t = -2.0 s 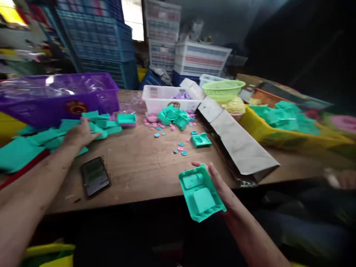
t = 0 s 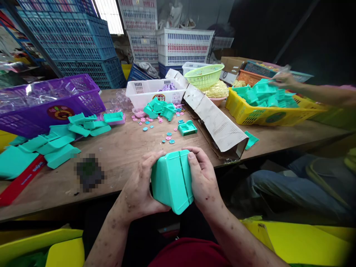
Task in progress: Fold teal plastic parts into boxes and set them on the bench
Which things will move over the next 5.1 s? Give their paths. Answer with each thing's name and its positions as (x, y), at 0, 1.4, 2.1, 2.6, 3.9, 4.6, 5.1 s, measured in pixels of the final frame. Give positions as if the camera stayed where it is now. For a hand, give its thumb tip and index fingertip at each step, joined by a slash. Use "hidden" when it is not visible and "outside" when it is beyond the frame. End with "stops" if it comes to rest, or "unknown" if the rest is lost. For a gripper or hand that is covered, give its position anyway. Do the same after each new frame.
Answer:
teal plastic box half with rounded tab: (187, 177) (184, 183) (178, 190) (158, 176) (168, 170) (176, 168) (174, 171)
teal plastic box half: (169, 182) (167, 190) (169, 216) (163, 203) (179, 185) (187, 183) (184, 191)
left hand: (173, 198)/(163, 154) (177, 206)/(162, 160) (169, 239)/(169, 169) (170, 212)/(145, 173) (193, 212)/(162, 157) (178, 196)/(165, 164) (199, 216)/(167, 165)
right hand: (188, 151)/(182, 152) (184, 156)/(179, 159) (174, 158)/(163, 170) (160, 236)/(165, 165) unknown

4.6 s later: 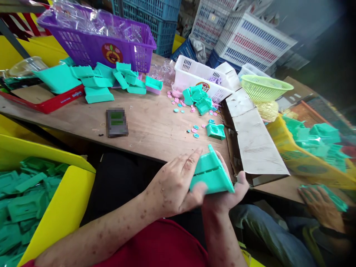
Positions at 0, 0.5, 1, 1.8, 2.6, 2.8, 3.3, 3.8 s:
teal plastic box half with rounded tab: (207, 163) (206, 165) (208, 171) (198, 163) (196, 173) (193, 170) (187, 179) (189, 193)
teal plastic box half: (212, 182) (208, 187) (208, 195) (196, 183) (200, 155) (197, 155) (190, 162) (193, 175)
left hand: (208, 190)/(206, 154) (227, 220)/(203, 156) (213, 226)/(201, 157) (204, 210)/(191, 156) (181, 142)/(188, 153) (194, 186)/(194, 139) (191, 200)/(190, 154) (199, 213)/(193, 166)
right hand: (239, 169)/(213, 155) (237, 173)/(216, 159) (237, 179)/(221, 164) (218, 182)/(208, 163) (215, 154)/(202, 151) (211, 156)/(197, 154) (204, 185)/(196, 154) (225, 186)/(204, 172)

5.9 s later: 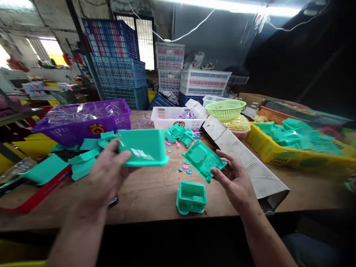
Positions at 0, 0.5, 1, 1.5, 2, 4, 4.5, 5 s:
teal plastic box half with rounded tab: (204, 159) (202, 218) (207, 204) (212, 209) (214, 207) (221, 215) (217, 222) (207, 234)
teal plastic box half: (142, 148) (186, 192) (176, 204) (192, 210) (190, 209) (197, 226) (197, 238) outside
left hand: (127, 146)/(129, 138) (172, 196)/(166, 169) (191, 232)/(161, 184) (208, 225)/(184, 192) (203, 218)/(184, 193) (203, 216)/(192, 214) (184, 228)/(187, 191) outside/(193, 216)
right hand: (211, 168)/(216, 152) (232, 208)/(207, 185) (225, 219)/(218, 192) (217, 222)/(213, 200) (223, 218)/(217, 202) (223, 216)/(217, 202) (218, 216)/(210, 201) (219, 225)/(195, 213)

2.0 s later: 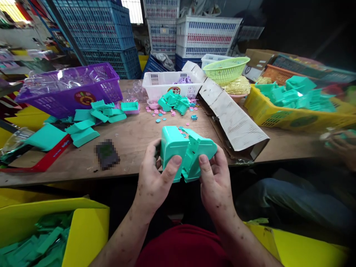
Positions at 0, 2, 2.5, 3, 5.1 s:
teal plastic box half with rounded tab: (199, 156) (202, 163) (198, 167) (189, 175) (182, 155)
teal plastic box half: (174, 151) (182, 165) (181, 172) (179, 195) (189, 176)
left hand: (182, 152)/(170, 142) (184, 154)/(179, 159) (168, 162)/(173, 141) (175, 206)/(179, 159) (192, 201)/(170, 152)
right hand: (200, 153)/(200, 147) (202, 155)/(201, 149) (199, 156)/(196, 150) (198, 161)/(182, 159) (223, 198)/(203, 144)

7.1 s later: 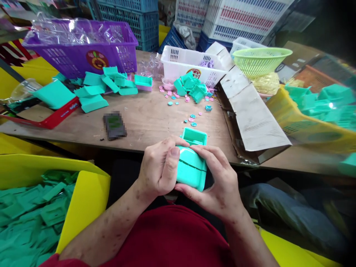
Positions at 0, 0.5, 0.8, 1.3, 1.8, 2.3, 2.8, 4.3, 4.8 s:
teal plastic box half with rounded tab: (193, 158) (201, 155) (201, 162) (207, 162) (198, 162) (192, 162) (194, 169) (217, 169) (217, 166)
teal plastic box half: (190, 176) (198, 174) (200, 181) (201, 180) (190, 183) (196, 184) (200, 191) (226, 200) (224, 195)
left hand: (181, 149)/(190, 149) (208, 182)/(202, 144) (204, 207)/(205, 155) (202, 212)/(193, 142) (195, 205)/(191, 161) (198, 211)/(188, 152) (213, 220)/(187, 155) (203, 200)/(195, 157) (199, 213)/(197, 151)
right hand: (172, 187)/(191, 149) (200, 185)/(209, 140) (216, 192)/(206, 151) (208, 203)/(214, 157) (190, 215)/(200, 156) (206, 206)/(209, 142) (234, 173)/(207, 148) (314, 214)/(223, 147) (276, 190)/(223, 148)

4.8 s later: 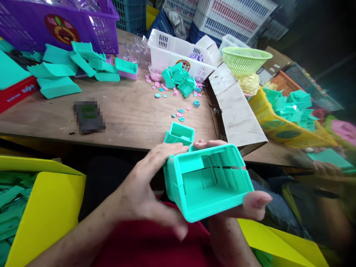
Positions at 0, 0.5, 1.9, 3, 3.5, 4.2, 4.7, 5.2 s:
teal plastic box half with rounded tab: (205, 165) (203, 162) (197, 150) (199, 161) (197, 154) (187, 157) (182, 150) (189, 179)
teal plastic box half: (211, 196) (196, 194) (202, 174) (204, 187) (203, 176) (190, 179) (175, 180) (183, 151)
left hand: (185, 217)/(185, 148) (187, 167)/(183, 170) (192, 189)/(188, 139) (214, 203)/(191, 156) (214, 193)/(185, 153) (197, 192)/(174, 145) (154, 148)/(173, 133) (170, 187)/(177, 166)
right hand: (264, 189)/(211, 145) (221, 211)/(188, 151) (235, 161)/(203, 135) (256, 164)/(208, 148) (248, 156)/(202, 144) (226, 162)/(196, 144) (181, 216)/(190, 161) (210, 213)/(195, 135)

